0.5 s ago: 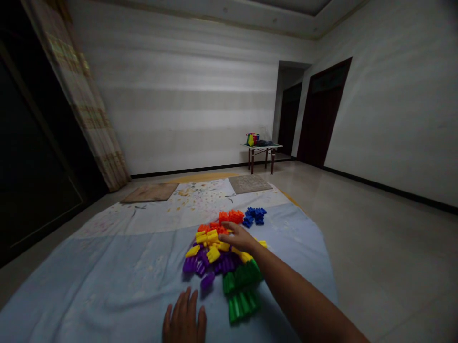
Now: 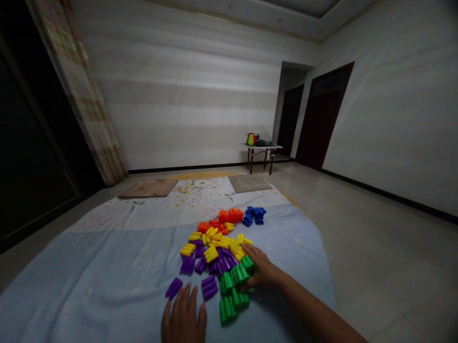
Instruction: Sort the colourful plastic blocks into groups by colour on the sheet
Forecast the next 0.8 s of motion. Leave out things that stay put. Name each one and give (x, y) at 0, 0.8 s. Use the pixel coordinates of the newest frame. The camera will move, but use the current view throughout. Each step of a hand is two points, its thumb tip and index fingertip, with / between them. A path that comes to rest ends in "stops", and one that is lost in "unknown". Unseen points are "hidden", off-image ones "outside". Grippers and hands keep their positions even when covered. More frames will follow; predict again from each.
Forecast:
pile of colourful plastic blocks: (220, 255) (201, 261)
right hand: (245, 293)/(242, 248) (220, 286)/(223, 247)

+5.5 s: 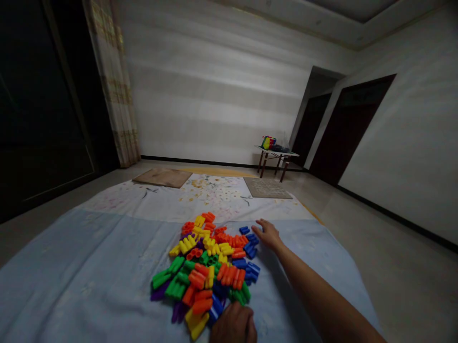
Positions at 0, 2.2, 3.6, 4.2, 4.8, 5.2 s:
pile of colourful plastic blocks: (209, 265) (149, 299) (139, 268) (148, 270) (148, 300) (143, 306)
right hand: (252, 228)/(253, 223) (202, 233)/(204, 226) (257, 282)/(258, 265) stops

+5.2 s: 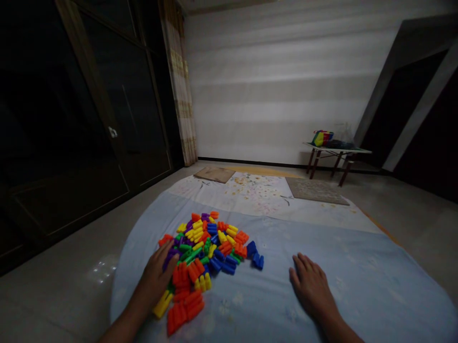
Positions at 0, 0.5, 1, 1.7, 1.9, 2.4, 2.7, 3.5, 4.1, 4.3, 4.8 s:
left hand: (177, 254)/(176, 241) (201, 247)/(195, 233) (268, 267)/(268, 258) (193, 251)/(193, 245) (151, 306)/(150, 292) (152, 308)/(147, 303) (136, 338)/(139, 323) (178, 280)/(175, 256) (178, 280)/(177, 253) (178, 276)/(180, 252) (205, 230)/(204, 221)

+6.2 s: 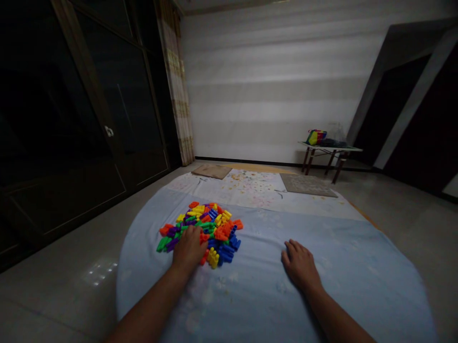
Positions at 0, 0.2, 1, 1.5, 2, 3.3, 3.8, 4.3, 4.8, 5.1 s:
left hand: (204, 241)/(203, 233) (210, 221)/(207, 211) (232, 245)/(234, 238) (247, 261)/(248, 249) (254, 280)/(255, 262) (249, 279)/(255, 267) (254, 290)/(255, 270) (256, 292)/(256, 271) stops
right hand: (286, 253)/(286, 243) (286, 253)/(286, 243) (285, 252)/(286, 243) (286, 254)/(286, 243) (285, 253)/(285, 243) (284, 257)/(283, 246) (284, 259)/(285, 248) (284, 259)/(285, 248) (284, 259)/(285, 248) (287, 262)/(287, 249)

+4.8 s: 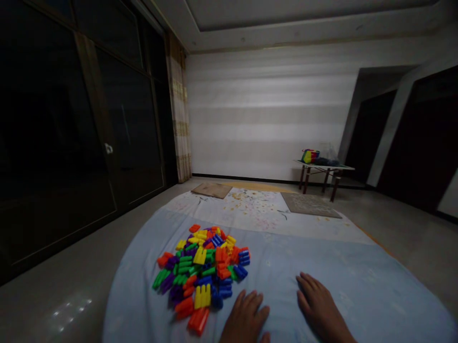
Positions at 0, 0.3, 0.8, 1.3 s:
left hand: (269, 340)/(268, 310) (270, 342)/(270, 313) (272, 337)/(271, 310) (264, 315)/(271, 309)
right hand: (299, 294)/(298, 279) (302, 298)/(300, 281) (309, 285)/(307, 273) (341, 268)/(347, 261)

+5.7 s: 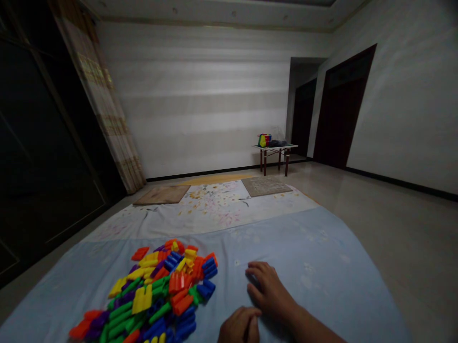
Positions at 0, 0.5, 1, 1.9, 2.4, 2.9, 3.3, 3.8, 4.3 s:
orange plastic block: hidden hidden hidden hidden hidden (198, 280) (190, 280) (211, 255) (248, 258)
right hand: (253, 287)/(245, 275) (251, 287)/(246, 277) (253, 285)/(246, 277) (266, 287)/(261, 274) (215, 281)/(207, 273) (206, 283)/(197, 273) (181, 289)/(180, 277) (208, 261)/(207, 254) (252, 257)/(252, 253)

